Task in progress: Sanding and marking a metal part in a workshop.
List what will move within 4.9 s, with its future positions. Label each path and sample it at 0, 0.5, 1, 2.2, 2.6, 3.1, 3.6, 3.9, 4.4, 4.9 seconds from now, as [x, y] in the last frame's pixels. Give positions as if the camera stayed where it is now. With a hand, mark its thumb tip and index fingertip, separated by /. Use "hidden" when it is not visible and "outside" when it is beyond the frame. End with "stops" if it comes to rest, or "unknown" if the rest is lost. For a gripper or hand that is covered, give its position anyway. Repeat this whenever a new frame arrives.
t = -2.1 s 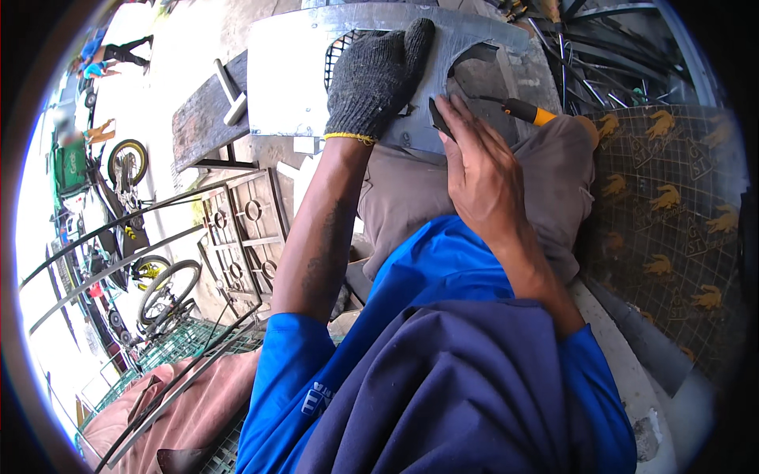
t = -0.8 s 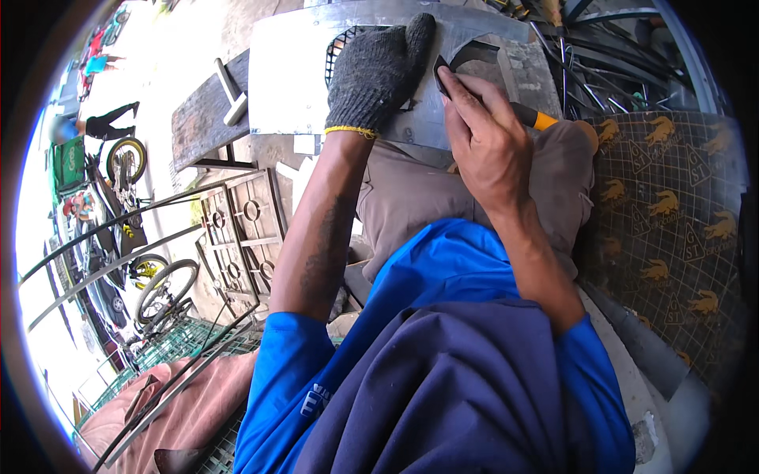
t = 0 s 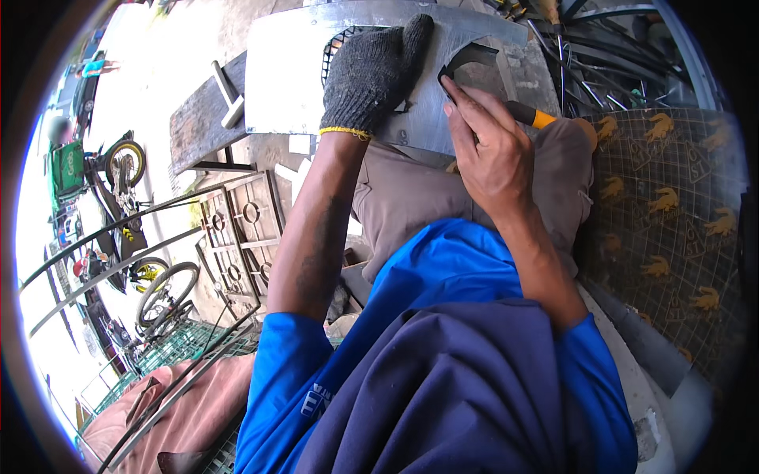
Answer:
metal sheet with cutouts: [421, 91] [420, 93] [422, 98] [425, 109] [425, 116] [422, 119] [421, 118] [421, 116] [422, 114] [416, 99]
folded gray sandpaper piece: [447, 83] [476, 112] [457, 93] [459, 107] [460, 121] [462, 126] [461, 125] [457, 119] [458, 116] [453, 111]
left hand: [429, 32]/[404, 50] [431, 27]/[401, 53] [429, 37]/[408, 55] [435, 52]/[415, 54] [436, 57]/[413, 66] [442, 58]/[415, 70] [440, 61]/[415, 71] [440, 60]/[415, 72] [440, 54]/[413, 68] [433, 42]/[405, 59]
right hand: [452, 106]/[449, 78] [484, 117]/[480, 109] [456, 97]/[472, 125] [460, 95]/[450, 107] [459, 104]/[441, 109] [464, 106]/[445, 113] [473, 111]/[453, 115] [466, 108]/[452, 115] [456, 102]/[447, 116] [444, 115]/[463, 144]

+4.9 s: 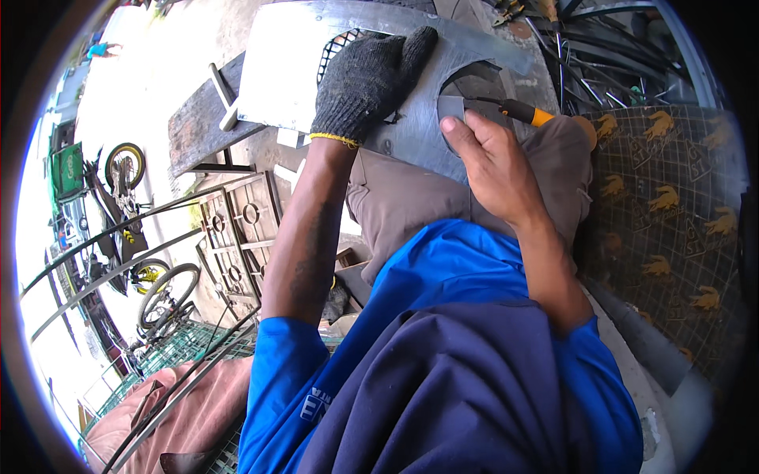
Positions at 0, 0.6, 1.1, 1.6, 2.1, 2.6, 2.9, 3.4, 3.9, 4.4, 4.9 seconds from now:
metal sheet with cutouts: [414, 101] [420, 106] [418, 104] [421, 108] [426, 102] [427, 108] [428, 104] stops
folded gray sandpaper piece: [451, 113] [450, 112] [447, 100] [446, 116] [452, 105] [456, 89] [452, 84] [458, 98] [456, 88] [455, 77] [457, 95]
left hand: [430, 43]/[402, 60] [431, 48]/[406, 60] [432, 48]/[406, 60] [433, 47]/[408, 61] [433, 42]/[411, 58] [428, 55]/[419, 50] [416, 54]/[419, 39] [421, 52]/[418, 42] [422, 54]/[420, 45] [417, 57]/[420, 38] [418, 58]/[419, 38]
right hand: [442, 117]/[461, 146] [441, 118]/[457, 139] [438, 123]/[450, 136] [439, 127]/[448, 124] [444, 118]/[453, 116] [447, 107]/[457, 117] [445, 102]/[455, 110] [451, 110]/[457, 102] [449, 101]/[459, 116] [443, 91]/[454, 107] [446, 104]/[453, 108]

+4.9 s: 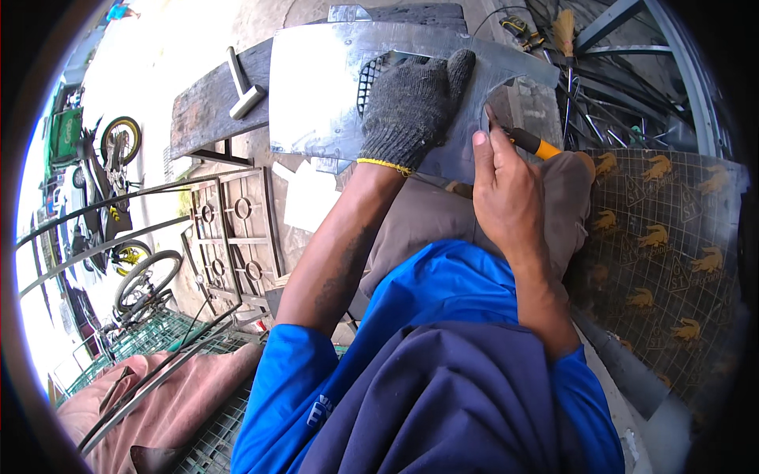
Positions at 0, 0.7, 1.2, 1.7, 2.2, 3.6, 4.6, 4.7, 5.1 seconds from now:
folded gray sandpaper piece: [485, 122] [483, 102] [478, 115] [478, 109] [487, 100] [486, 127] [488, 118] [488, 115] [493, 144]
left hand: [452, 79]/[455, 60] [448, 75]/[450, 52] [447, 75]/[448, 52] [448, 71]/[448, 54] [449, 78]/[453, 52] [448, 98]/[455, 65] [466, 74]/[449, 83] stops
right hand: [475, 130]/[478, 134] [470, 122]/[478, 114] [472, 126]/[484, 102] [474, 125]/[478, 124] [476, 115]/[480, 130] [480, 137]/[489, 157] [477, 126]/[483, 120] [476, 138]/[482, 125] [487, 153]/[486, 148]

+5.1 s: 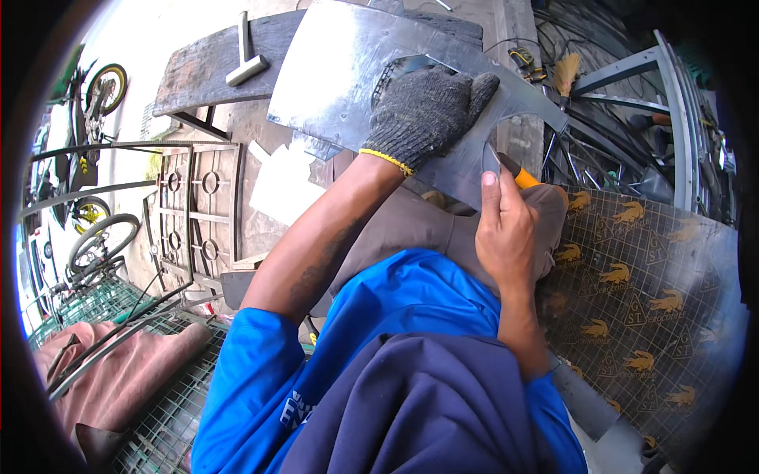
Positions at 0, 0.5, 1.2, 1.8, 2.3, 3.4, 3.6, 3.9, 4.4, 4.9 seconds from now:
metal sheet with cutouts: [465, 143] [465, 129] [456, 135] [447, 135] [445, 143] [437, 149] [435, 151] [436, 148] [441, 139] [441, 145]
folded gray sandpaper piece: [490, 162] [489, 135] [489, 150] [475, 176] [465, 194] [456, 206] [449, 196] [451, 193] [458, 186] [468, 179]
left hand: [478, 92]/[455, 97] [479, 81]/[460, 79] [492, 73]/[466, 74] [495, 69]/[448, 87] [498, 81]/[450, 96] [492, 89]/[440, 103] [489, 94]/[438, 107] [494, 88]/[438, 107] [497, 80]/[443, 92] [494, 79]/[449, 89]
right hand: [484, 170]/[481, 165] [477, 161]/[479, 148] [484, 174]/[489, 188] [470, 186]/[474, 196] [462, 202]/[466, 205] [453, 223]/[458, 201] [446, 217]/[452, 196] [446, 211]/[452, 202] [457, 192]/[458, 194] [467, 187]/[468, 205]

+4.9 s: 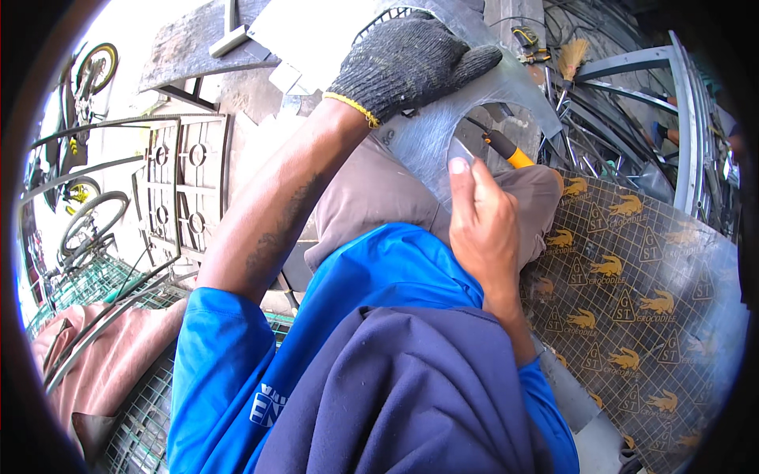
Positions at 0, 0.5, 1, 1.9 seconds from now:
folded gray sandpaper piece: [459, 154] [459, 133] [504, 172] [458, 198]
left hand: [496, 49]/[445, 57] [484, 70]/[438, 76] [451, 69]/[470, 46] [469, 67]/[431, 70]
right hand: [457, 163]/[457, 182] [447, 141]/[448, 132] [503, 187]/[509, 159] [451, 147]/[451, 140]

